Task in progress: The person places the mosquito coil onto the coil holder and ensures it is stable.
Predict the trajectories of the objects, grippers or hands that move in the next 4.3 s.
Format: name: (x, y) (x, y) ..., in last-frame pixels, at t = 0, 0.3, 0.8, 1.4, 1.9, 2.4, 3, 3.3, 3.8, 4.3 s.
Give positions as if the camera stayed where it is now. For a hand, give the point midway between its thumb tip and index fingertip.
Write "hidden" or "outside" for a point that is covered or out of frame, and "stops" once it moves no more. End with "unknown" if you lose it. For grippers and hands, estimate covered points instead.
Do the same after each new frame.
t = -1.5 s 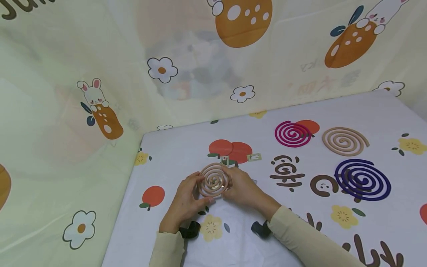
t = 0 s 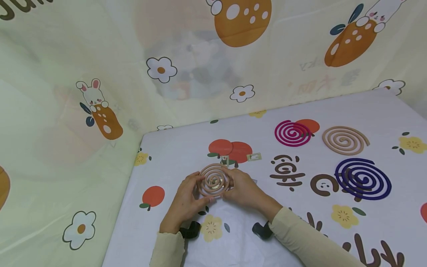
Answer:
right hand: (228, 179) (228, 179) (228, 179) (228, 179) (228, 179) (230, 184) (250, 183) (265, 180) (304, 174) (343, 162)

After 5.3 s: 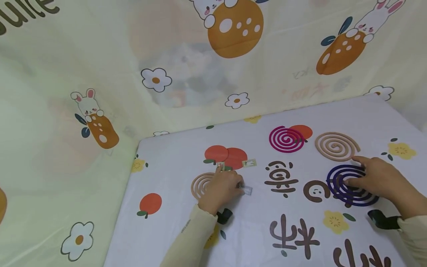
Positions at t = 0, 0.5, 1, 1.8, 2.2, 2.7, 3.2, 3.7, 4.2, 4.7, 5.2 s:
dark blue mosquito coil: hidden hidden hidden (311, 191) (301, 191) (298, 191) (296, 191) (291, 195) (287, 196) (281, 198) (279, 199)
silver metal coil holder: (245, 190) (253, 198) (258, 202) (269, 210) (270, 211) (270, 211) (271, 211) (271, 211) (271, 211) hidden hidden
left hand: (249, 189) (256, 196) (262, 202) (272, 209) (273, 208) (268, 215) (270, 218) (271, 219) (273, 220) stops

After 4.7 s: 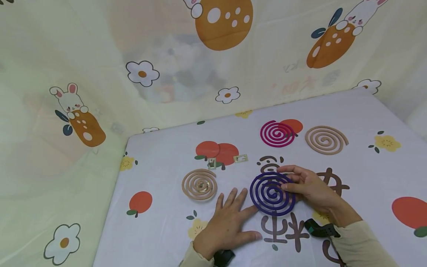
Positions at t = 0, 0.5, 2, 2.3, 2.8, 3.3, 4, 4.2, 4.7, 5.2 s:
dark blue mosquito coil: (273, 194) (271, 195) (265, 198) (263, 199) (263, 198) (262, 199) stops
right hand: (283, 177) (281, 179) (275, 182) (274, 183) (272, 183) (271, 184) (270, 184) stops

